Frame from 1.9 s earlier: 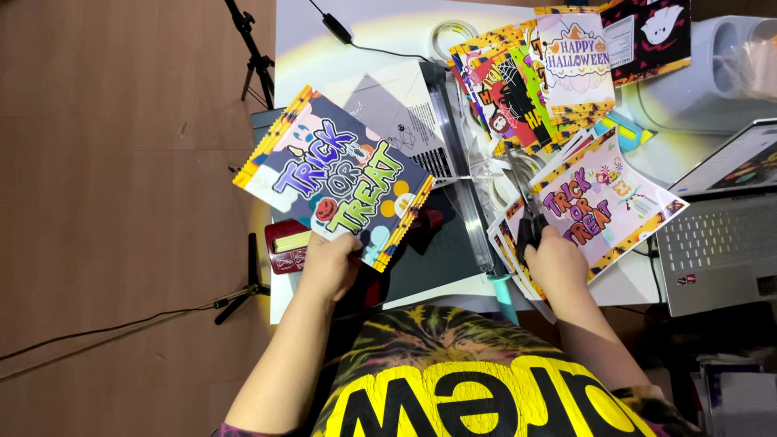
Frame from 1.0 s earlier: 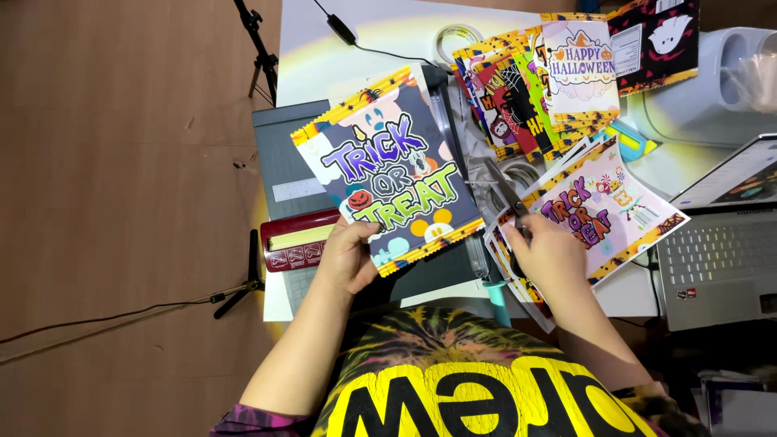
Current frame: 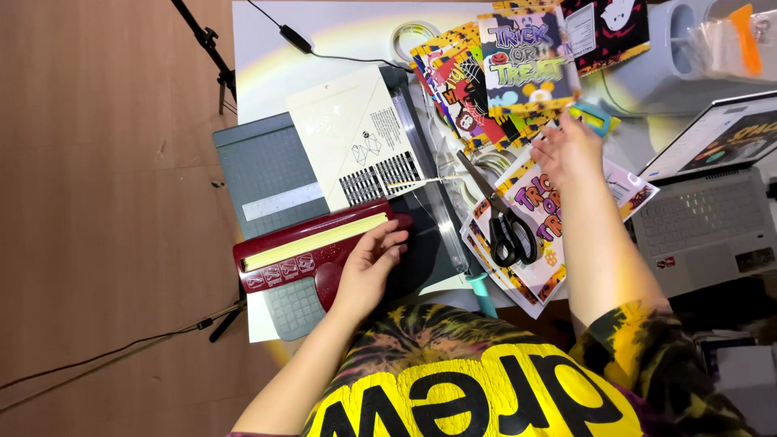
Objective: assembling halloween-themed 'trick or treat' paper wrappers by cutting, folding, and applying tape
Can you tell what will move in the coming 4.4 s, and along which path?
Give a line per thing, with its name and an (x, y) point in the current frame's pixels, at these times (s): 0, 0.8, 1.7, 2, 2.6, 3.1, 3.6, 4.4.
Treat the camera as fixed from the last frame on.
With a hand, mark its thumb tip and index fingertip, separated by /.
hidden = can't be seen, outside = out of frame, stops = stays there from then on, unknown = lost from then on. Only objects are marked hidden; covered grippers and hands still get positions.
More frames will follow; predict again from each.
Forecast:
black-handled scissors: (500, 216) (527, 217) (564, 231) (582, 226) (543, 221) (503, 218) (523, 225) (523, 225)
pink Trick or Treat wrapper sheet: (559, 212) (559, 212) (554, 206) (555, 207) (391, 232) (283, 276) (264, 271) (275, 266)
white scoring board: (354, 140) (354, 140) (354, 140) (354, 140) (354, 140) (354, 140) (354, 140) (297, 147)
left hand: (396, 252)/(395, 222) (503, 239)/(481, 214) (484, 201)/(476, 180) (505, 226)/(503, 221) (302, 240)/(306, 244) (168, 291)/(166, 289) (145, 275)/(149, 267) (166, 276)/(154, 269)
right hand: (565, 112)/(567, 117) (526, 217)/(533, 206) (563, 227)/(565, 220) (583, 222)/(589, 217) (549, 216)/(551, 211) (490, 205)/(499, 187) (440, 173)/(445, 170) (374, 184)/(409, 147)

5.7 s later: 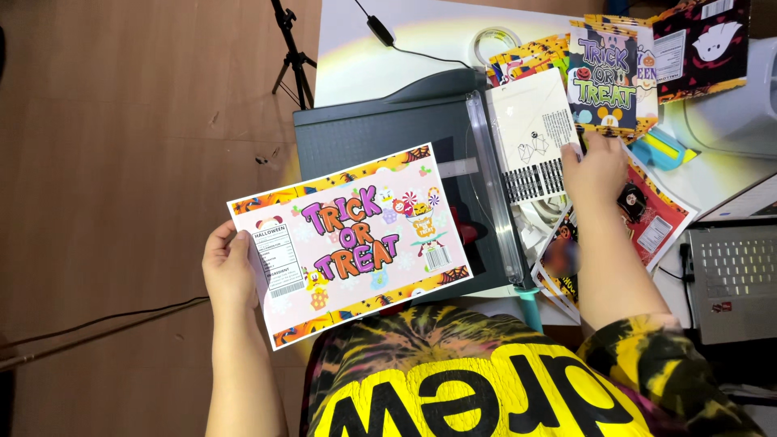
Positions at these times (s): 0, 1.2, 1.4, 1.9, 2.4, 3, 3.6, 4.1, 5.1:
pink Trick or Treat wrapper sheet: (351, 243) (352, 257) (391, 244) (407, 232) (407, 232) (407, 232) (406, 230) (412, 232) (398, 234)
dark red paper crimper: (469, 231) (413, 164) (460, 100) (420, 118) (397, 90) (434, 125) (419, 106) (400, 107) (400, 111)
left hand: (244, 232)/(240, 220) (235, 235)/(233, 222) (282, 213)/(280, 201) (425, 176)/(414, 168) (385, 144)/(368, 126) (376, 60)/(378, 62) (407, 191)/(405, 157) (402, 270)/(382, 230) (363, 270)/(323, 237)
right hand: (568, 147)/(587, 137) (480, 191)/(484, 167) (516, 133)/(537, 107) (483, 155)/(502, 125) (452, 137)/(471, 111) (441, 142)/(443, 137) (424, 116)/(430, 125) (413, 106)/(413, 130) (409, 248)/(421, 206)

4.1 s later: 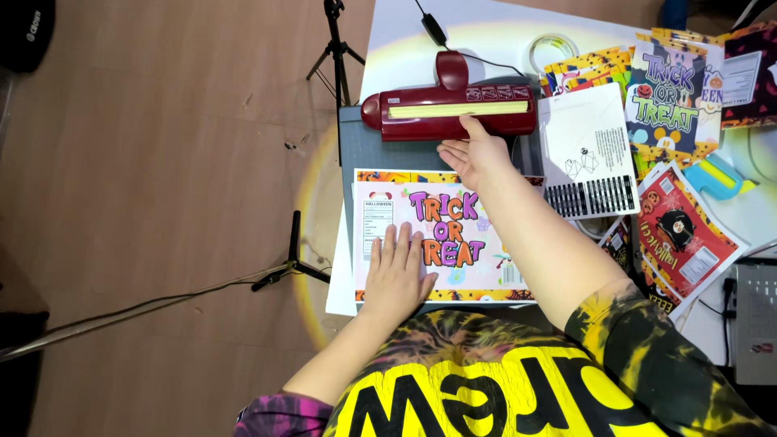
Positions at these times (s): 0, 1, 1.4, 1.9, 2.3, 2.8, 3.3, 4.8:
pink Trick or Treat wrapper sheet: (446, 237) (431, 238) (421, 237) (406, 258) (425, 243) (436, 259) (445, 234) (449, 234)
left hand: (435, 275)/(419, 234) (397, 273)/(360, 236) (332, 251)/(333, 245) (378, 287)/(373, 259) (420, 257)/(401, 230) (359, 268)/(338, 255) (464, 315)/(428, 241) (410, 267)/(398, 232)
right hand: (464, 111)/(459, 135) (443, 254)/(460, 213) (433, 256)/(448, 219) (481, 278)/(424, 247) (468, 254)/(475, 226) (606, 244)/(590, 221) (461, 254)/(452, 243) (431, 230)/(430, 208)

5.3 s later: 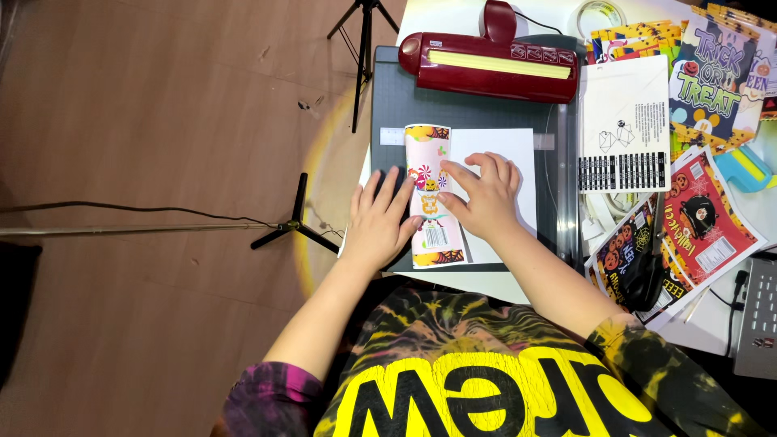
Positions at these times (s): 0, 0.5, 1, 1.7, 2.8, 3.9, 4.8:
left hand: (419, 218)/(411, 179) (422, 193)/(419, 157) (420, 195)/(417, 156) (416, 215)/(407, 165) (417, 182)/(416, 142) (404, 250)/(411, 209) (399, 142)/(381, 105)

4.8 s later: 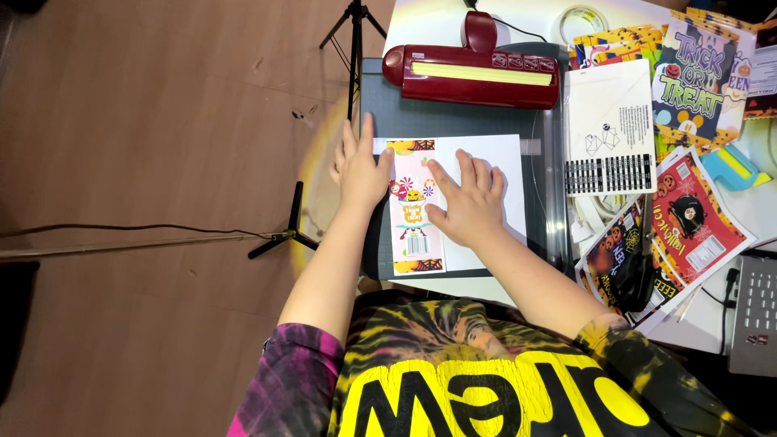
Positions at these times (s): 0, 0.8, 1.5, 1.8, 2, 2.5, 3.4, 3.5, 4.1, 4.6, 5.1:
pink Trick or Treat wrapper sheet: (455, 204) (456, 203) (457, 205) (459, 210) (458, 208) (455, 207) (450, 215) (447, 214) (430, 200) (418, 202) (421, 204)
left hand: (388, 151)/(369, 115) (392, 181)/(337, 154) (396, 314)/(353, 257) (410, 244)/(415, 209) (430, 219)/(419, 180) (442, 229)/(421, 179) (443, 272)/(455, 248) (445, 276)/(450, 250) (429, 214)/(417, 176) stops
right hand: (429, 208)/(432, 163) (428, 205)/(433, 161) (430, 206)/(433, 163) (433, 211)/(436, 171) (429, 220)/(435, 183) (487, 271)/(529, 234) (558, 237)/(545, 226) (565, 238)/(550, 227) (525, 212)/(517, 182) (426, 248)/(427, 215) (453, 201)/(453, 178)

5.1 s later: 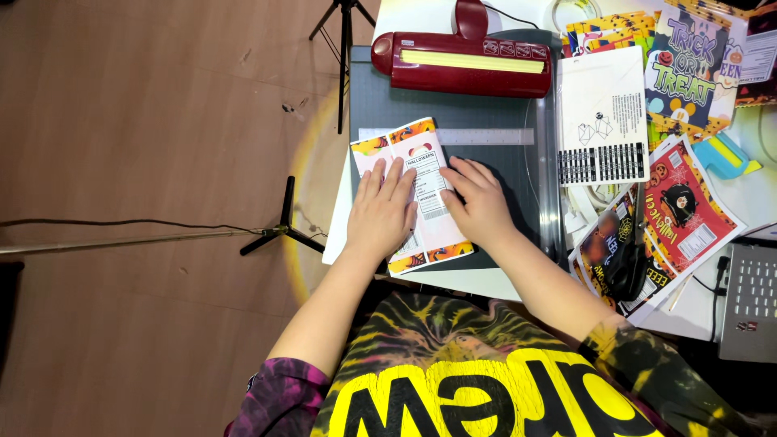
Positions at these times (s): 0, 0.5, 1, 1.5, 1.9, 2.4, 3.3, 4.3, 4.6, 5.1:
left hand: (414, 204)/(412, 171) (414, 201)/(420, 173) (417, 202)/(415, 166) (418, 203)/(414, 166) (417, 204)/(414, 167) (417, 203)/(413, 167) (423, 207)/(413, 167) (432, 221)/(413, 167) stops
right hand: (443, 193)/(443, 170) (443, 192)/(440, 163) (441, 176)/(436, 148) (439, 178)/(435, 147) (441, 176)/(437, 141) (450, 169)/(440, 141) (486, 263)/(467, 246) (418, 156)/(432, 121) (435, 186)/(444, 148) (474, 302)/(474, 256)

